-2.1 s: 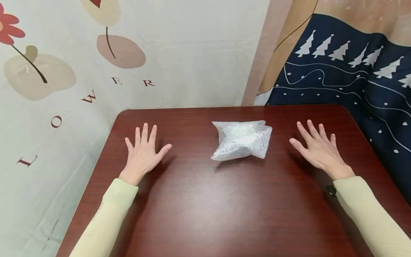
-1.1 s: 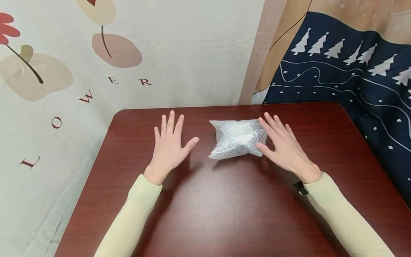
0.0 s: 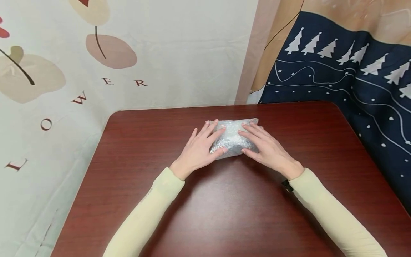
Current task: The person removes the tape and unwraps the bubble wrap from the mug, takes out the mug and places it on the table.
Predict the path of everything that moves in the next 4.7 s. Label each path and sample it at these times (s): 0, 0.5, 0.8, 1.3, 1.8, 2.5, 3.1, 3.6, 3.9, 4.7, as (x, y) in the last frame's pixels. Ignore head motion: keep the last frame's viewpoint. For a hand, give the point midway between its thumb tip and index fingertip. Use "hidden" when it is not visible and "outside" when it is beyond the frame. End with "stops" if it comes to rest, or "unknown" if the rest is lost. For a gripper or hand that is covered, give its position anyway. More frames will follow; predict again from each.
right hand: (235, 142) (232, 145) (231, 144) (230, 148) (230, 148) (231, 147) (230, 145) (231, 136) (227, 135) (224, 135)

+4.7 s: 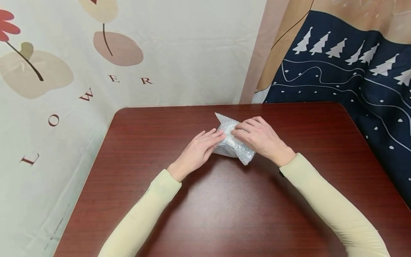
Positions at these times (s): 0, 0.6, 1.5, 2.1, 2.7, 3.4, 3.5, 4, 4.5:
left hand: (216, 142) (216, 142) (215, 142) (214, 141) (214, 143) (221, 146) (222, 147) stops

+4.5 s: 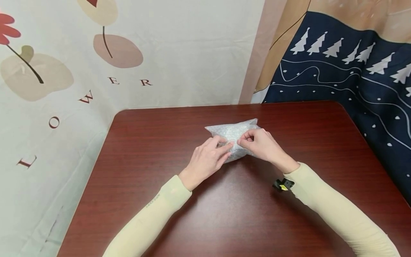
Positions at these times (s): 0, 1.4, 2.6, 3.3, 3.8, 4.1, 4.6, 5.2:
right hand: (235, 143) (236, 147) (238, 148) (241, 147) (241, 146) (241, 146) (236, 145) (240, 134)

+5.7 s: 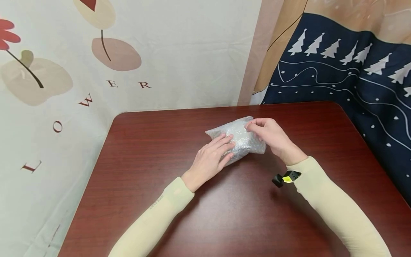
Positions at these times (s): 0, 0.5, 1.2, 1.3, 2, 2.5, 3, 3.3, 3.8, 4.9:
left hand: (228, 150) (228, 150) (228, 151) (228, 151) (228, 151) (228, 150) (224, 151) (221, 145) (218, 140) (218, 140)
right hand: (241, 128) (238, 114) (239, 109) (239, 104) (245, 116) (244, 129) (243, 132) (244, 132) (245, 134) (254, 146)

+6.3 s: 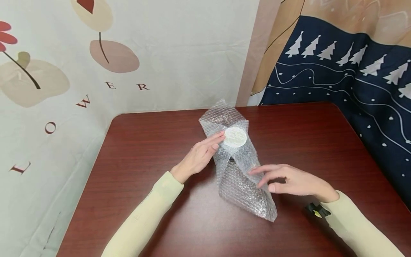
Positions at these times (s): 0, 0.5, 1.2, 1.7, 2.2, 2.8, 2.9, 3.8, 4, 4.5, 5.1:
clear bubble wrap sheet: (239, 161) (239, 163) (237, 166) (238, 164) (242, 164) (247, 162) stops
right hand: (258, 188) (238, 151) (233, 153) (236, 148) (246, 139) (268, 140) (272, 144) (291, 139) (289, 140) (287, 153) (251, 135)

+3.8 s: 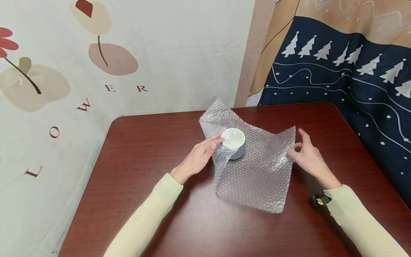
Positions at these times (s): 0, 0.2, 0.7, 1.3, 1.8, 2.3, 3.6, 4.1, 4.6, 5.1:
clear bubble wrap sheet: (247, 163) (248, 163) (248, 163) (246, 163) (245, 164) (245, 164) (242, 166) (239, 165) stops
left hand: (214, 143) (215, 142) (214, 142) (214, 143) (218, 145) (222, 152) (185, 145) (170, 145) (172, 154) (170, 146)
right hand: (289, 139) (286, 140) (285, 153) (248, 135) (238, 135) (238, 135) (240, 136) (240, 136) (239, 137) (247, 135)

